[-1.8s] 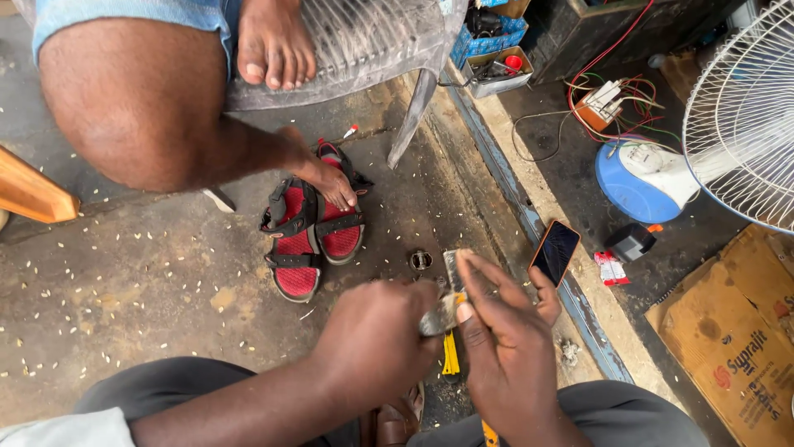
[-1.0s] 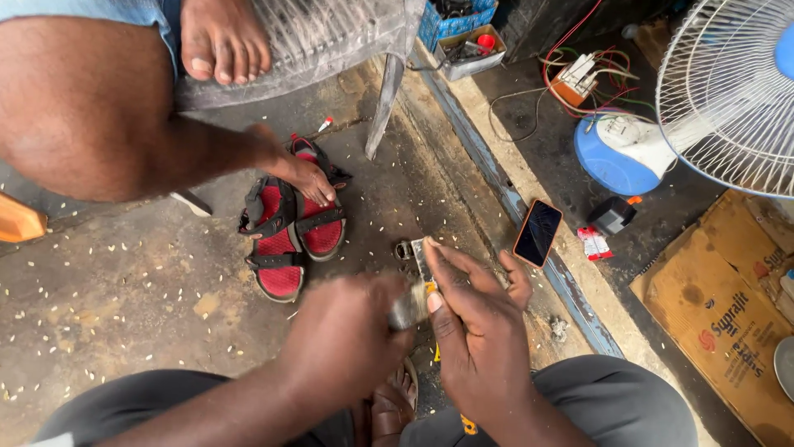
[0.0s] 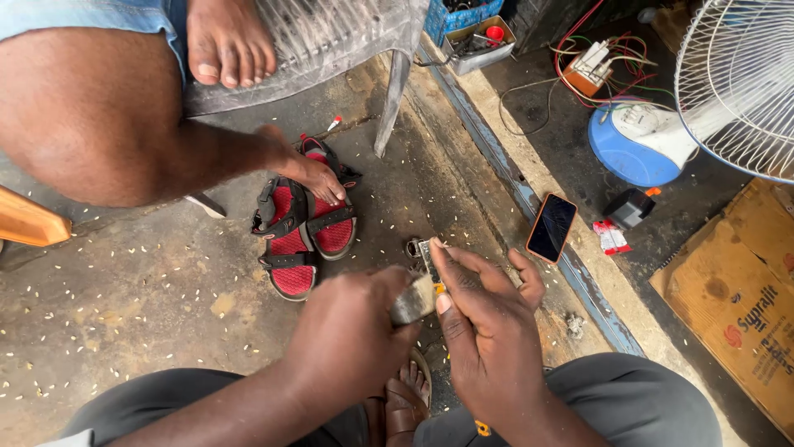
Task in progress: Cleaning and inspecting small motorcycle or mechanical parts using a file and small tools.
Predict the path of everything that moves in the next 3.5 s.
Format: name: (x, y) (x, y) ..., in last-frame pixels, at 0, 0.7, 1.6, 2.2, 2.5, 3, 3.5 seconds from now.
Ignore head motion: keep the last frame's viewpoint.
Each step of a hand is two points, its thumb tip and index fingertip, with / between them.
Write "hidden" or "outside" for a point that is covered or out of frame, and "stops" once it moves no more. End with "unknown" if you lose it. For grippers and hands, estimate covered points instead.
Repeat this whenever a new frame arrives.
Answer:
curved grey brake shoe: (413, 300) (408, 287) (412, 293) (403, 285) (408, 273) (384, 284) (402, 295)
yellow-orange hacksaw blade: (452, 333) (441, 319) (459, 332) (452, 334) (460, 330) (434, 295) (437, 301)
left hand: (406, 321)/(408, 274) (406, 312)/(405, 284) (411, 318)/(408, 284) (399, 313)/(393, 287) (399, 311)/(404, 273) (394, 320)/(380, 289) (431, 342)/(408, 313)
right hand: (442, 299)/(434, 248) (438, 304)/(433, 258) (450, 294)/(441, 239) (450, 317)/(438, 253) (448, 296)/(442, 239) (441, 275)/(435, 251) (448, 286)/(437, 291)

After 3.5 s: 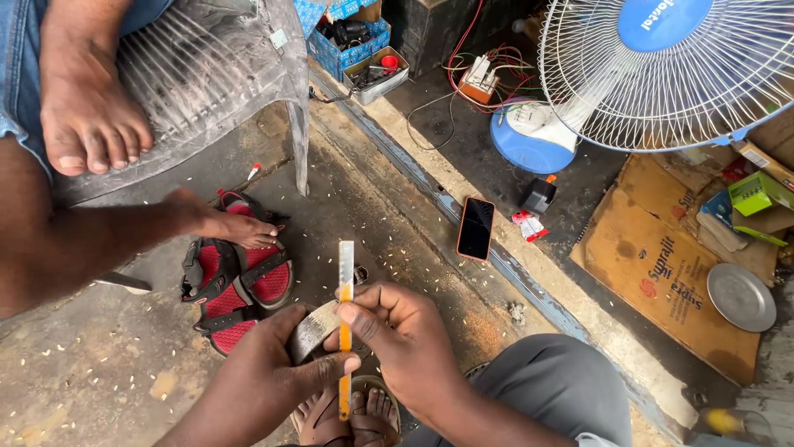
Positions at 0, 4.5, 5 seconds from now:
right hand: (345, 313)/(339, 320) (503, 263)/(503, 256) (495, 271)/(496, 264)

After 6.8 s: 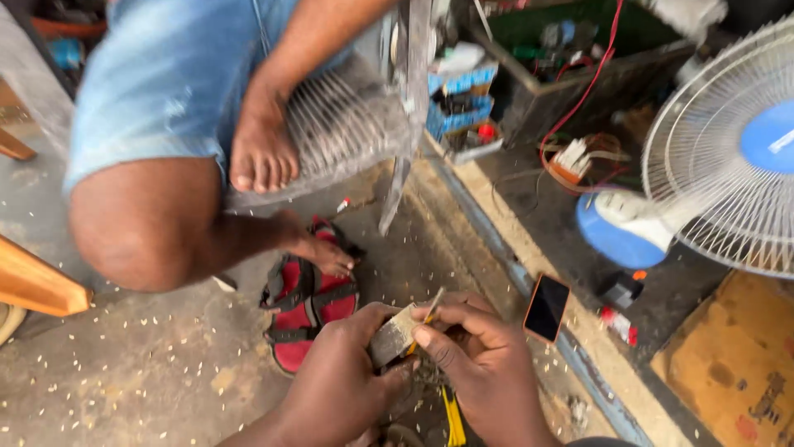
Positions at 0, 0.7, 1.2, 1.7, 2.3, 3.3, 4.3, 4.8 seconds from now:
curved grey brake shoe: (393, 337) (401, 328) (388, 330) (398, 334) (397, 337) (396, 338) (390, 337) (377, 339)
yellow-orange hacksaw blade: (414, 341) (468, 348) (444, 380) (443, 373) (436, 385) (436, 382) stops
left hand: (410, 369)/(405, 328) (393, 355)/(405, 312) (395, 350)/(394, 307) (393, 359)/(399, 311) (394, 362)/(399, 311) (392, 362)/(400, 313) (393, 360)/(396, 304) (381, 362)/(384, 305)
right hand: (424, 336)/(423, 317) (454, 321)/(456, 277) (423, 352)/(416, 313) (424, 337)/(418, 304) (421, 345)/(418, 305) (422, 342)/(419, 304) (418, 343)/(416, 304) (418, 346)/(411, 304)

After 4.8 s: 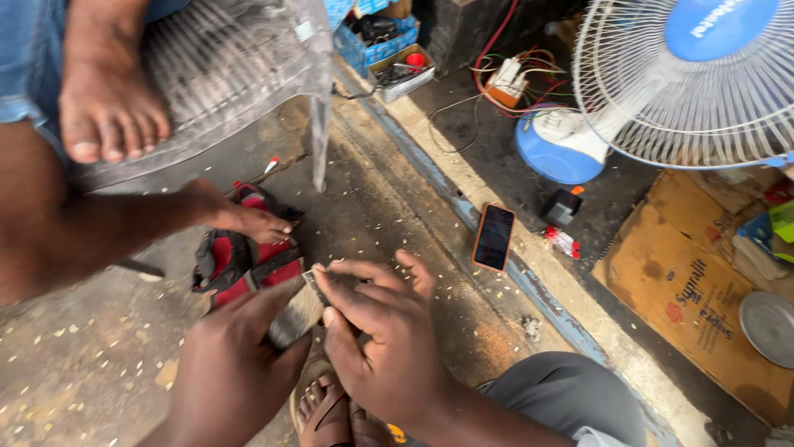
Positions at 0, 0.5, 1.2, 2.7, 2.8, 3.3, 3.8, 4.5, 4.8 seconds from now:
curved grey brake shoe: (295, 315) (287, 319) (298, 315) (311, 304) (310, 303) (314, 305) (307, 304) stops
yellow-orange hacksaw blade: (350, 350) (342, 329) (348, 332) (364, 345) (360, 348) stops

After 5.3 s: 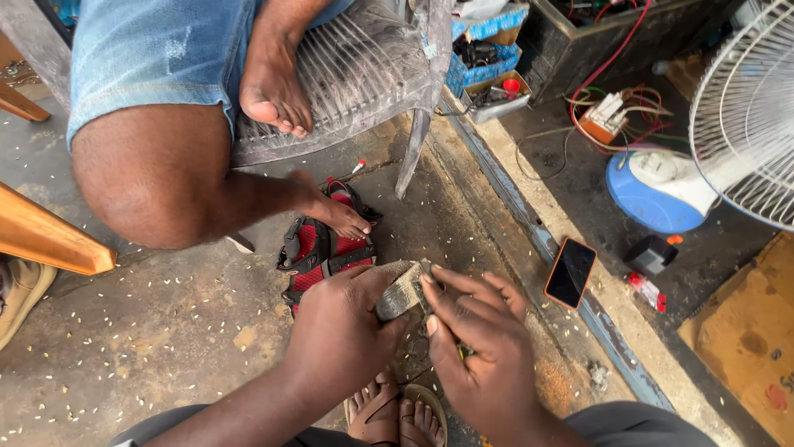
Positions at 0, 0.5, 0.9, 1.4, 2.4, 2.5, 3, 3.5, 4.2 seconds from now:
yellow-orange hacksaw blade: (459, 348) (456, 347) (459, 346) (458, 345) (464, 348) (468, 344) (462, 333) (463, 330) (459, 336)
right hand: (435, 320)/(428, 284) (437, 316)/(429, 279) (436, 315)/(427, 274) (434, 318)/(425, 278) (434, 317)/(424, 279) (438, 316)/(428, 275) (444, 308)/(431, 264) (442, 305)/(431, 266) (435, 315)/(424, 277)

